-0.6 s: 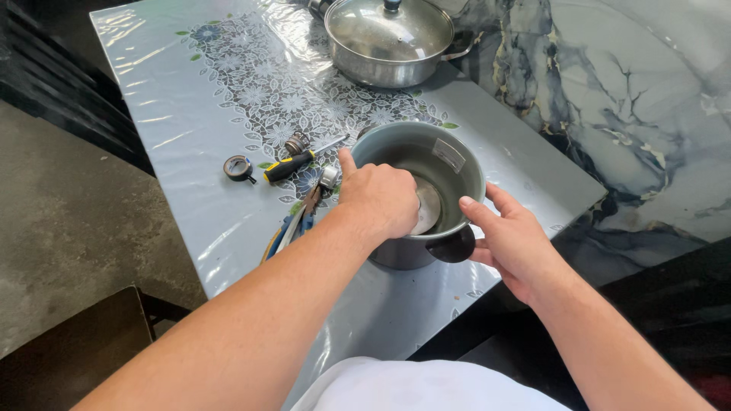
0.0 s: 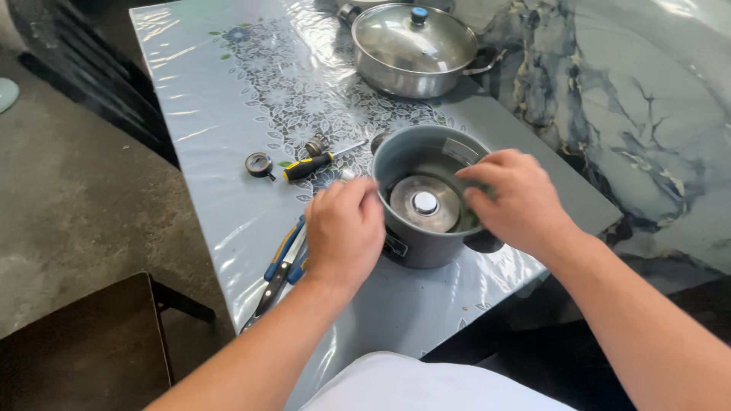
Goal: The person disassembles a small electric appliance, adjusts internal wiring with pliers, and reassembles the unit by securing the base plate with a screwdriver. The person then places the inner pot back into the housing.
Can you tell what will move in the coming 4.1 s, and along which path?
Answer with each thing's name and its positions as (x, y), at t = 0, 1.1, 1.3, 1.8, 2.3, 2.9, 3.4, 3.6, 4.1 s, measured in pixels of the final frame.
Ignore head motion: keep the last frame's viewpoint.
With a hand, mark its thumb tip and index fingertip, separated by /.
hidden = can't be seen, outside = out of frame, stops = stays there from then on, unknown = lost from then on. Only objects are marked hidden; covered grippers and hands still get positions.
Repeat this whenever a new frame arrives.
gray rice cooker housing: (429, 196) (435, 202) (435, 202) (435, 202) (435, 202) (435, 202) (435, 202) (437, 198) (449, 164)
left hand: (373, 200)/(378, 194) (359, 273)/(382, 242) (364, 268)/(384, 246) (360, 278)/(380, 246) (366, 272)/(386, 242) (366, 274)/(384, 248) (360, 219)/(354, 203) (385, 194)/(376, 188) (403, 213)/(390, 198)
right hand: (470, 197)/(462, 175) (452, 207)/(430, 207) (454, 210)/(432, 212) (452, 210)/(432, 210) (455, 211)/(434, 211) (452, 211)/(433, 212) (500, 210)/(539, 184) (499, 210)/(502, 194) (513, 147)/(549, 132)

